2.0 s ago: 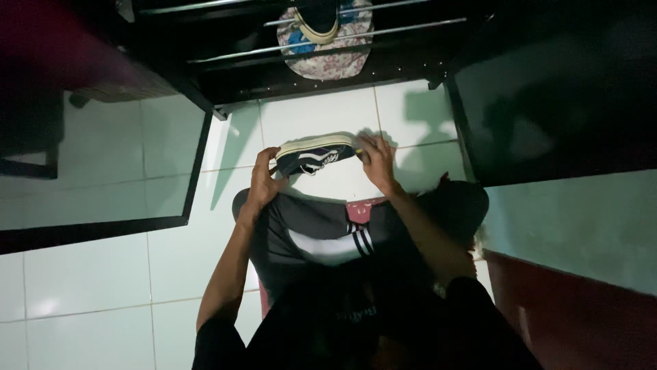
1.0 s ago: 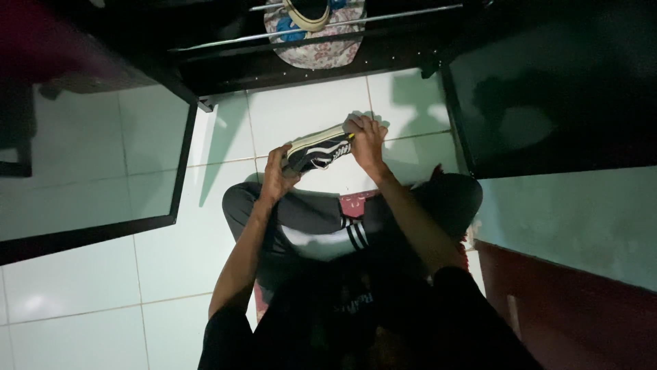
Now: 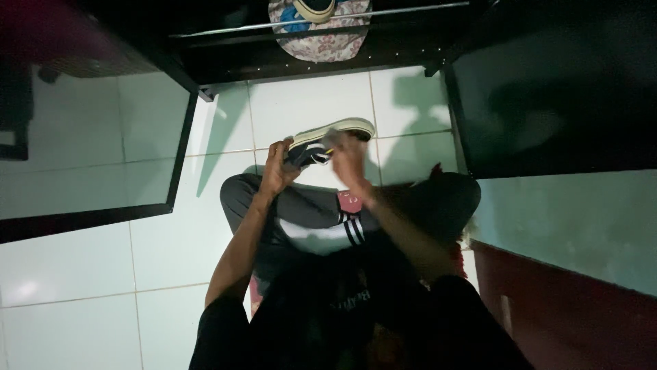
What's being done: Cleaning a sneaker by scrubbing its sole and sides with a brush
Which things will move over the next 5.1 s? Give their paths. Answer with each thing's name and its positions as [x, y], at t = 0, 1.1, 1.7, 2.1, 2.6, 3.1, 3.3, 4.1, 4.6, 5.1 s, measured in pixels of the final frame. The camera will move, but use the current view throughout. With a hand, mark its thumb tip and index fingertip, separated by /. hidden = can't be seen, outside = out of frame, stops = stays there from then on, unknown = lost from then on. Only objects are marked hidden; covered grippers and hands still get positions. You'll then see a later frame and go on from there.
black sneaker with white stripe and laces: [324, 145] [328, 138] [322, 141] [325, 140] [325, 135] [327, 134] [327, 132] [326, 136] [327, 118] [320, 119]
gray and yellow scrubbing pad: [333, 141] [317, 130] [350, 129] [359, 120] [365, 122] [348, 120] [353, 112] [368, 121] [360, 123] [322, 131]
left hand: [300, 172]/[293, 141] [301, 169]/[290, 138] [300, 163]/[288, 137] [301, 163]/[290, 135] [298, 158]/[288, 145] [306, 160]/[298, 134] [310, 156]/[298, 133] [305, 165]/[293, 136] [313, 130]/[294, 120] [307, 130]/[292, 135]
right hand: [327, 148]/[325, 135] [322, 140]/[309, 131] [354, 141]/[347, 131] [361, 129]/[352, 115] [368, 126]/[362, 112] [351, 132]/[349, 124] [355, 119]/[357, 120] [360, 122]/[365, 114] [354, 127]/[359, 117] [325, 140]/[319, 127]

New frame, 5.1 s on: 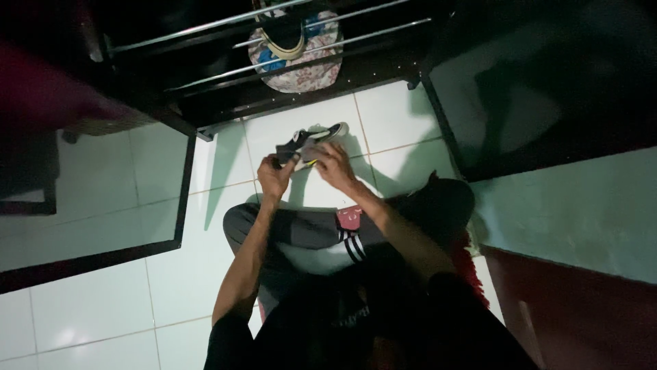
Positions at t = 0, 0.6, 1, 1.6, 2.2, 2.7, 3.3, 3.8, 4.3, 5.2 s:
black sneaker with white stripe and laces: [310, 142] [309, 140] [294, 135] [307, 128] [290, 139] [306, 164] [324, 167] [326, 164] [334, 161] [327, 167]
gray and yellow scrubbing pad: [311, 153] [311, 154] [312, 149] [320, 138] [310, 154] [346, 142] [343, 150] [357, 136] [306, 163] [351, 146]
left hand: [298, 154]/[286, 160] [298, 154]/[283, 159] [297, 138]/[275, 128] [304, 140]/[293, 114] [292, 152]/[269, 134] [284, 189]/[275, 161] [307, 195]/[296, 171] [307, 189]/[297, 173] [308, 186]/[302, 179] [309, 194]/[297, 169]
right hand: [316, 162]/[308, 150] [312, 161]/[306, 149] [309, 157]/[310, 140] [319, 147]/[317, 133] [310, 163]/[306, 152] [345, 150]/[343, 141] [342, 154]/[341, 146] [358, 142]/[355, 132] [306, 169]/[298, 162] [356, 150]/[349, 141]

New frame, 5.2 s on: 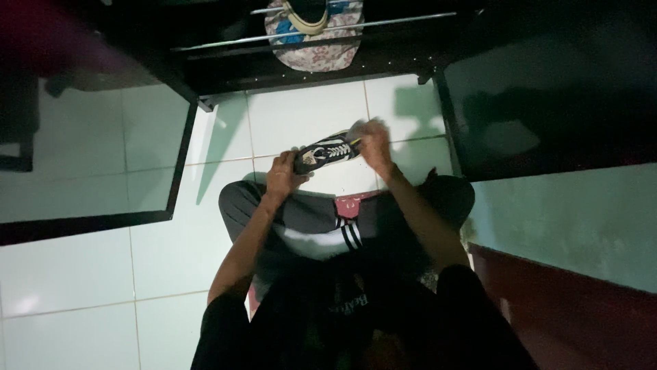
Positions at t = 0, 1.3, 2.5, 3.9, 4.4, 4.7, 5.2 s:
black sneaker with white stripe and laces: [328, 153] [324, 150] [332, 158] [330, 161] [330, 130] [333, 137] [326, 145]
gray and yellow scrubbing pad: [356, 135] [327, 135] [373, 140] [383, 131] [372, 119] [348, 121] [341, 127]
left hand: [307, 179]/[298, 152] [303, 151]/[303, 154] [301, 178]/[302, 152] [360, 173]/[361, 140] [337, 134]/[322, 93] [336, 120]/[320, 97] [331, 122]/[313, 112]
right hand: [361, 140]/[356, 129] [323, 146]/[316, 134] [369, 143]/[370, 132] [381, 135]/[385, 127] [372, 122]/[378, 106] [348, 130]/[352, 111] [340, 135]/[342, 118]

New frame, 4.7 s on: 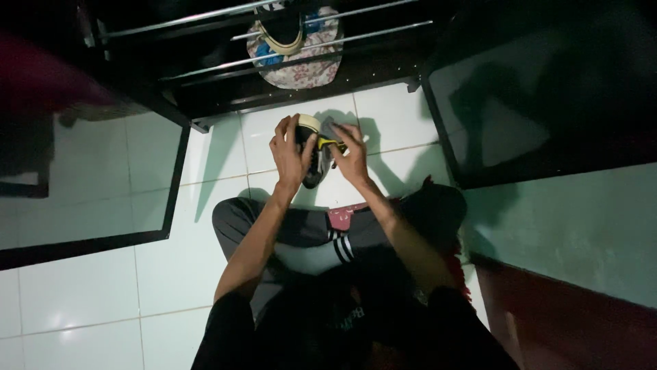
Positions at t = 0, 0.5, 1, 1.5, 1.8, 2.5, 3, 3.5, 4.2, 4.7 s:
black sneaker with white stripe and laces: [312, 152] [305, 160] [283, 164] [279, 166] [279, 166] [309, 153] [326, 162] [326, 167] [327, 168] [319, 172]
gray and yellow scrubbing pad: [331, 135] [324, 141] [308, 158] [324, 173] [303, 157] [364, 142] [378, 145] [363, 148] [364, 149] [332, 155]
left hand: [316, 135]/[298, 114] [310, 137]/[292, 129] [288, 151]/[256, 138] [277, 148]/[244, 140] [277, 146]/[246, 142] [339, 152]/[335, 116] [362, 167]/[365, 138] [293, 153]/[290, 142] [299, 182]/[299, 174] [302, 181]/[301, 184]
right hand: [332, 144]/[333, 125] [324, 149]/[323, 132] [308, 164]/[305, 149] [321, 176]/[320, 168] [297, 163]/[295, 156] [368, 141]/[368, 130] [378, 144]/[380, 133] [362, 147]/[364, 133] [364, 157]/[362, 144] [329, 162]/[326, 151]

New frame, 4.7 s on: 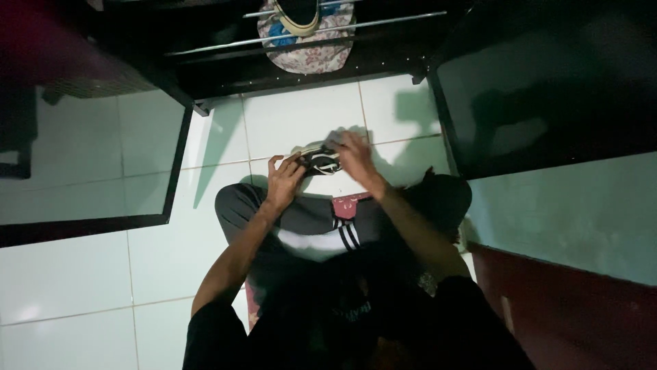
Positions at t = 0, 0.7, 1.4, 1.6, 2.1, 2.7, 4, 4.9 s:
gray and yellow scrubbing pad: [336, 142] [344, 139] [371, 142] [334, 133] [364, 146] [303, 148] [311, 135] [357, 152]
left hand: [305, 167]/[304, 170] [294, 169]/[294, 169] [294, 171]/[294, 172] [298, 168]/[299, 170] [293, 173]/[294, 173] [297, 171]/[295, 173] [305, 164]/[303, 168] [289, 180]/[284, 165]
right hand: [332, 149]/[330, 137] [345, 152]/[339, 146] [370, 146]/[367, 139] [334, 146]/[328, 132] [357, 152]/[355, 143] [311, 163]/[295, 147] [315, 146]/[310, 136] [354, 154]/[352, 146]

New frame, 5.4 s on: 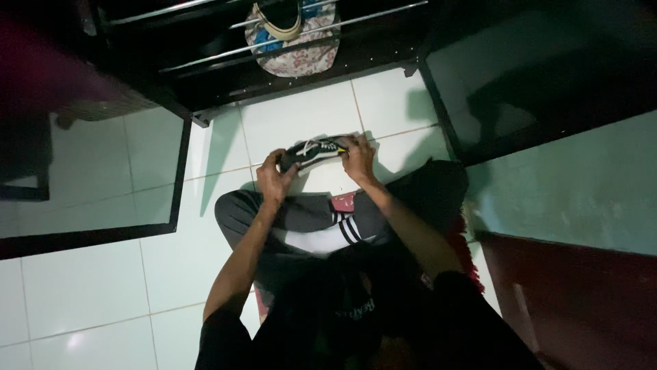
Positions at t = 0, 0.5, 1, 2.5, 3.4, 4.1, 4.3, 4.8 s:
black sneaker with white stripe and laces: [313, 152] [300, 137] [306, 134] [310, 122] [311, 121] [314, 123] [304, 124] [314, 128]
gray and yellow scrubbing pad: [346, 145] [310, 137] [332, 139] [339, 147] [330, 124] [327, 112] [332, 137] [314, 103]
left hand: [297, 166]/[284, 152] [296, 136]/[278, 128] [292, 132]/[272, 130] [309, 121]/[292, 107] [315, 128]/[293, 105] [317, 126]/[298, 104] [303, 128]/[284, 104] [309, 134]/[301, 103]
right hand: [343, 152]/[340, 138] [310, 151]/[307, 139] [331, 148]/[327, 135] [337, 156]/[334, 147] [336, 133]/[326, 127] [328, 125]/[325, 119] [335, 142]/[324, 132] [316, 114]/[309, 103]

